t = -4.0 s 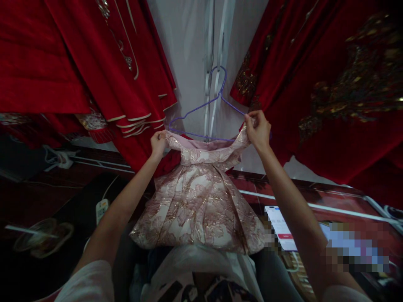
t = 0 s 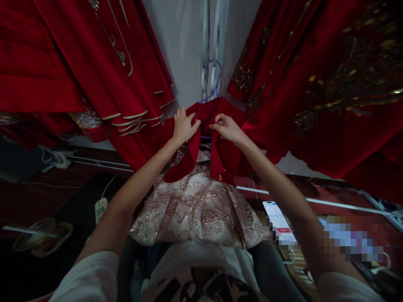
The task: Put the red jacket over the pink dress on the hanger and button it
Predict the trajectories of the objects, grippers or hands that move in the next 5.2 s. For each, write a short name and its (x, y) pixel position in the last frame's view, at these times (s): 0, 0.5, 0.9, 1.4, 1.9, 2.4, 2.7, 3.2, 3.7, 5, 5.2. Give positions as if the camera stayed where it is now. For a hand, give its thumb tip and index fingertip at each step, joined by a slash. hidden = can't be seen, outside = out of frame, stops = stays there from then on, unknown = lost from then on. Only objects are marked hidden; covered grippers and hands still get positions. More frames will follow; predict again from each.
left hand: (199, 120)/(196, 119) (200, 135)/(201, 130) (202, 141)/(202, 133) (203, 143)/(205, 140) (207, 142)/(208, 140) (210, 142)/(211, 141) (208, 137)/(211, 141) (203, 154)/(203, 152) (188, 150)/(189, 153) (187, 163)/(183, 157) (185, 166)/(183, 163)
right hand: (212, 126)/(218, 122) (213, 131)/(216, 129) (208, 138)/(210, 129) (208, 138)/(209, 132) (210, 138)/(210, 132) (212, 139)/(211, 132) (214, 152)/(219, 138) (206, 160)/(204, 154) (193, 159)/(200, 152) (210, 158)/(206, 156) (209, 168)/(210, 163)

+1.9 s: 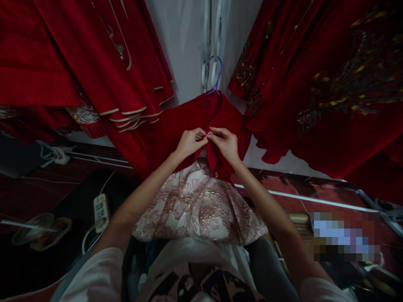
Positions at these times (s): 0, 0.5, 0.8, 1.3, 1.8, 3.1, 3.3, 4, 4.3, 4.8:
left hand: (207, 140)/(207, 138) (210, 140)/(211, 139) (208, 134)/(211, 138) (203, 152)/(203, 150) (187, 148)/(188, 150) (186, 160)/(182, 154) (184, 163)/(182, 160) (190, 169)/(183, 165) (197, 171)/(194, 167) (194, 169)/(195, 166)
right hand: (210, 135)/(210, 129) (211, 136)/(211, 129) (213, 150)/(219, 135) (205, 158)/(203, 151) (192, 156)/(199, 150) (209, 156)/(206, 154) (208, 165)/(209, 160) (215, 167)/(216, 163) (203, 176)/(204, 169) (199, 169)/(198, 163)

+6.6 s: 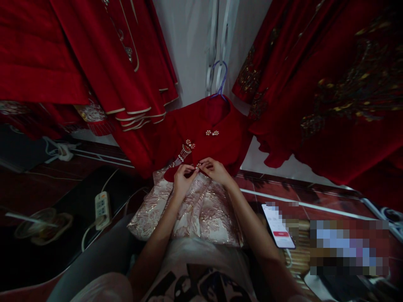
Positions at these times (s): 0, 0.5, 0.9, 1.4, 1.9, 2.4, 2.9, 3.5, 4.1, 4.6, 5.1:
pink brocade dress: (200, 198) (200, 198) (200, 198) (200, 198) (200, 198) (200, 198) (200, 198) (200, 198) (197, 190) (200, 189) (203, 191)
small red jacket: (203, 138) (204, 139) (204, 140) (205, 140) (207, 142) (207, 143) (204, 124) (208, 125) (191, 141) stops
left hand: (197, 170)/(194, 169) (196, 169)/(193, 169) (192, 147)/(193, 147) (194, 147)/(194, 147) (213, 137)/(214, 134) (216, 136)/(219, 134) (191, 124)/(188, 106) (164, 112)/(166, 116) (178, 109)/(180, 108) (168, 126)/(166, 127) (209, 139)/(209, 142)
right hand: (201, 167)/(200, 163) (199, 169)/(199, 167) (212, 176)/(210, 172) (209, 176)/(207, 172) (217, 181)/(214, 178) (218, 176)/(217, 173) (210, 121)/(225, 119) (247, 118)/(246, 122) (248, 119)/(250, 126) (260, 136)/(260, 139) (249, 129)/(247, 130)

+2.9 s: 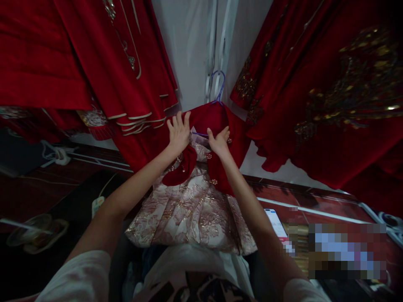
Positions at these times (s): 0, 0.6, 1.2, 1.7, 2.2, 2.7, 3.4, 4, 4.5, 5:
pink brocade dress: (194, 199) (194, 199) (197, 193) (199, 193) (201, 195) (200, 194) stops
small red jacket: (203, 130) (208, 131) (169, 161) stops
left hand: (190, 129)/(188, 112) (164, 118)/(166, 121) (178, 115)/(180, 114) (168, 131)/(166, 132) (208, 144)/(208, 146) (211, 155)/(209, 157) (210, 155)/(209, 157) (190, 130)/(191, 132) (166, 125)/(168, 128) (171, 131)/(170, 130)
right hand: (209, 127)/(224, 125) (244, 123)/(244, 128) (245, 125)/(247, 131) (257, 141)/(257, 144) (246, 135)/(245, 135) (266, 137)/(265, 137) (269, 139)/(268, 139) (249, 121)/(248, 120) stops

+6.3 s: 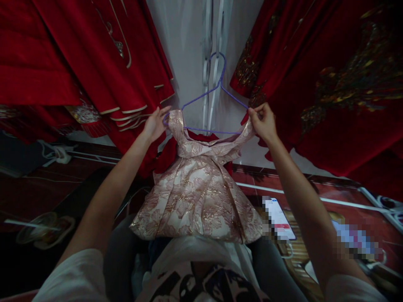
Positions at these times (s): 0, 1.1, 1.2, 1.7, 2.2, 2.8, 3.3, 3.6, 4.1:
small red jacket: (168, 155) (163, 139) (173, 133) (185, 131) (195, 123) (210, 123) (211, 120) (206, 130) (206, 130)
left hand: (165, 109)/(172, 115) (176, 93)/(173, 94) (186, 92)/(182, 94) (190, 100)/(186, 100) (188, 107)/(186, 110) (194, 108)/(192, 110) (183, 116)/(183, 111) (205, 131)/(207, 126) (203, 138)/(200, 135)
right hand: (250, 108)/(252, 112) (249, 110)/(250, 111) (250, 109)/(250, 112) (218, 129)/(219, 126) (220, 123)/(224, 118) (270, 122)/(264, 114) (244, 107)/(249, 114) (207, 114)/(215, 118) (207, 137)/(209, 127)

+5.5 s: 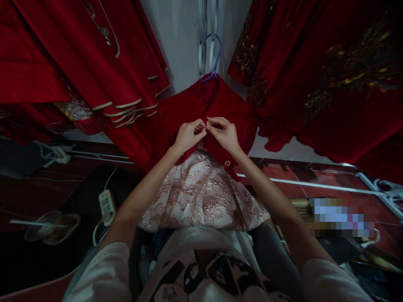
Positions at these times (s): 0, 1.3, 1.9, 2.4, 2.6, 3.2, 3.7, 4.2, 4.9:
left hand: (205, 130)/(207, 129) (193, 146)/(191, 143) (187, 142)/(182, 137) (187, 140)/(183, 135) (188, 139)/(186, 135) (188, 139)/(187, 136) (187, 138)/(187, 136) (189, 160)/(183, 153) (194, 162)/(194, 158)
right hand: (207, 126)/(206, 119) (197, 150)/(201, 143) (194, 142)/(195, 137) (192, 138)/(193, 133) (192, 137)/(193, 133) (192, 135)/(192, 132) (192, 135)/(191, 132) (207, 150)/(204, 148) (211, 159)/(215, 153)

